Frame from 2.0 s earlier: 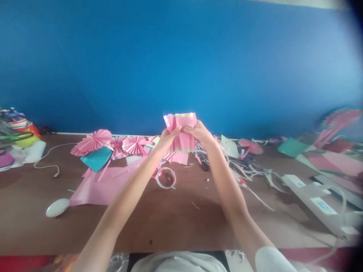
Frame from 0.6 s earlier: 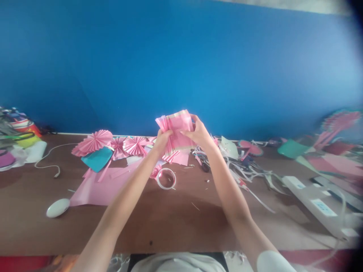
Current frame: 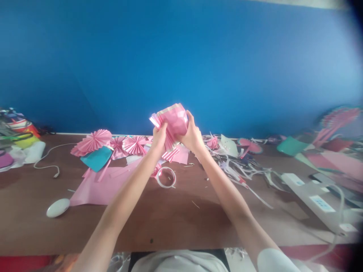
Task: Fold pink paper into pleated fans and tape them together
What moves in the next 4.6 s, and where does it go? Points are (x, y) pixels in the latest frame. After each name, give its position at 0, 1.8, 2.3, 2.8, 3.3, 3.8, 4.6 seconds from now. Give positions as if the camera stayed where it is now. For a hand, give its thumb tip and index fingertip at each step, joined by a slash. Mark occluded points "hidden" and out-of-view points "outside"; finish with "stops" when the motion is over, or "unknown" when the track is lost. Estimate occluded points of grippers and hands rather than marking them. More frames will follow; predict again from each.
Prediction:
pink pleated paper: (171, 125) (167, 131) (168, 131) (168, 132) (165, 134) stops
left hand: (167, 120)/(168, 122) (168, 119)/(171, 126) (173, 122)/(171, 121) (167, 119)/(169, 123) (162, 115)/(165, 122) (160, 115)/(165, 121) (156, 113)/(166, 120)
right hand: (178, 135)/(187, 111) (171, 136)/(173, 137) (174, 128)/(181, 135) (174, 128)/(178, 132) (170, 131)/(171, 136) (170, 130)/(172, 139) (166, 135)/(167, 130)

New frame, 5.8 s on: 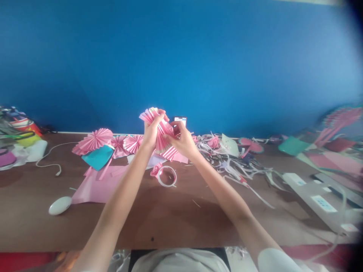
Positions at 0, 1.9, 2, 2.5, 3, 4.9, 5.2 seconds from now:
pink pleated paper: (161, 129) (163, 126) (167, 124) (166, 123) (161, 124) (167, 130) (166, 131)
right hand: (166, 135)/(169, 127) (159, 143)/(164, 145) (161, 140)/(167, 143) stops

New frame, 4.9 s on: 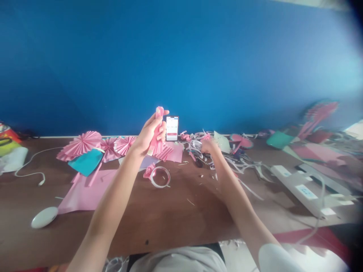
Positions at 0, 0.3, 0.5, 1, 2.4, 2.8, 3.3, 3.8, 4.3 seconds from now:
pink pleated paper: (157, 131) (155, 131) (156, 132) (166, 136) (177, 139) (177, 139) (187, 137) (192, 144) (190, 139)
long white paper strip: hidden hidden (196, 130) (199, 111) (283, 80) (263, 87) (203, 102) (211, 96) (249, 78)
thin pink string: hidden hidden hidden (198, 125) (238, 115) (243, 121) (206, 123) (209, 125) (215, 121)
left hand: (163, 115)/(170, 112) (162, 115)/(169, 112) (163, 116)/(169, 114) (180, 132)/(181, 130) (183, 136)/(181, 139) (183, 138)/(180, 139) (201, 136)/(198, 133) (208, 144)/(207, 145) (199, 138)/(197, 142)

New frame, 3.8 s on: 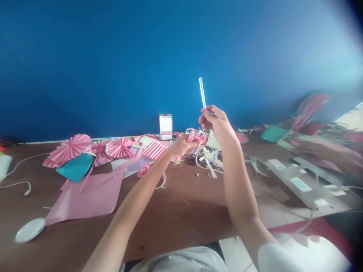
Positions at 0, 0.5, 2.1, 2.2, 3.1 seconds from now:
pink pleated paper: (186, 144) (184, 138) hidden (179, 134) (176, 135)
long white paper strip: (202, 93) (240, 72) (198, 97) (199, 96) (174, 113)
thin pink string: (202, 123) (208, 118) (202, 123) (203, 122) (189, 124)
left hand: (202, 143)/(201, 144) (193, 137)/(191, 141) unknown
right hand: (203, 109)/(204, 113) (230, 96)/(222, 102) (203, 111)/(205, 114) (204, 111)/(206, 113) (188, 126)/(188, 122)

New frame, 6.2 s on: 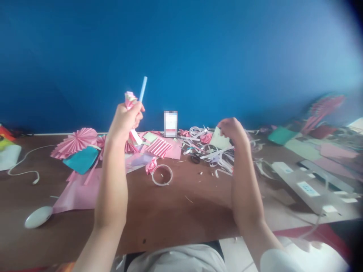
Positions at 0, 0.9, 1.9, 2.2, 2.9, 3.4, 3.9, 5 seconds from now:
pink pleated paper: (133, 118) (153, 123) (128, 114) (107, 110) (139, 117) (148, 122) (136, 122) (142, 130)
long white paper strip: (142, 91) (169, 100) (118, 81) (89, 73) (146, 84) (163, 93) (150, 92) (149, 118)
thin pink string: hidden (163, 130) (153, 123) hidden hidden hidden hidden (222, 114)
left hand: (144, 104)/(143, 111) (170, 112)/(169, 121) (128, 95)/(132, 103) (103, 88)/(110, 98) (149, 97)/(150, 108) (163, 107)/(161, 117) (150, 106)/(148, 114) (147, 127)/(145, 130)
right hand: (220, 128)/(217, 129) (157, 136)/(161, 143) (181, 135)/(184, 140) (208, 129)/(212, 134) (179, 134)/(176, 138) (171, 142)/(165, 139) (177, 139)/(176, 146) (313, 92)/(309, 102)

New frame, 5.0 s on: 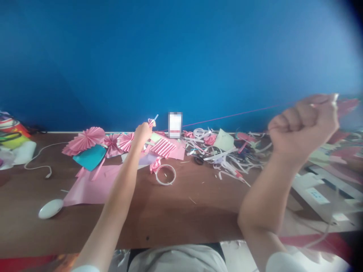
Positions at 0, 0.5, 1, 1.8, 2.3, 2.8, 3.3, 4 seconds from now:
pink pleated paper: (147, 130) (160, 140) (174, 149) (174, 148) (187, 158) (183, 149) (167, 127) (168, 125)
thin pink string: (227, 116) (217, 121) (207, 125) (191, 134) (194, 173) (190, 167) (186, 138) (184, 136)
right hand: (320, 95)/(316, 105) (276, 94)/(268, 105) (212, 115)/(209, 122) (192, 130)/(193, 133) (188, 136)/(188, 140) (192, 138)/(190, 139) (189, 143)/(189, 145) (193, 146)/(189, 145)

